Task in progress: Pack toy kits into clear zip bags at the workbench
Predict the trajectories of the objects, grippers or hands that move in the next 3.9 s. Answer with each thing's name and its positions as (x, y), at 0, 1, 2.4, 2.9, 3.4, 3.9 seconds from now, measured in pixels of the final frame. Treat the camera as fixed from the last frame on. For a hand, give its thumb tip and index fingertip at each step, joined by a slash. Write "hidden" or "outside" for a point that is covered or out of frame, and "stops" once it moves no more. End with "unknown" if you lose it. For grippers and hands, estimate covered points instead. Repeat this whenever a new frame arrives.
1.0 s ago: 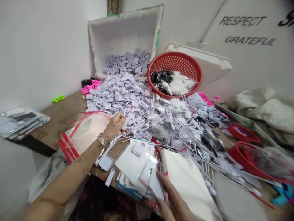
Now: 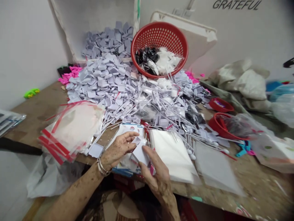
flat lavender plastic panel: (142, 153) (144, 161) (145, 172) (163, 178) (156, 165) (147, 158)
small lavender toy tray: (137, 142) (140, 148) (141, 148) (141, 149) hidden hidden
left hand: (140, 145)/(141, 137) (140, 154)/(142, 146) (142, 169)/(139, 159) (147, 158)/(147, 146) (143, 148)/(142, 144) (140, 151)/(141, 150)
right hand: (143, 161)/(144, 146) (147, 171)/(146, 154) (147, 180)/(145, 163) (159, 181)/(159, 164) (158, 170)/(154, 159) (142, 159)/(147, 146)

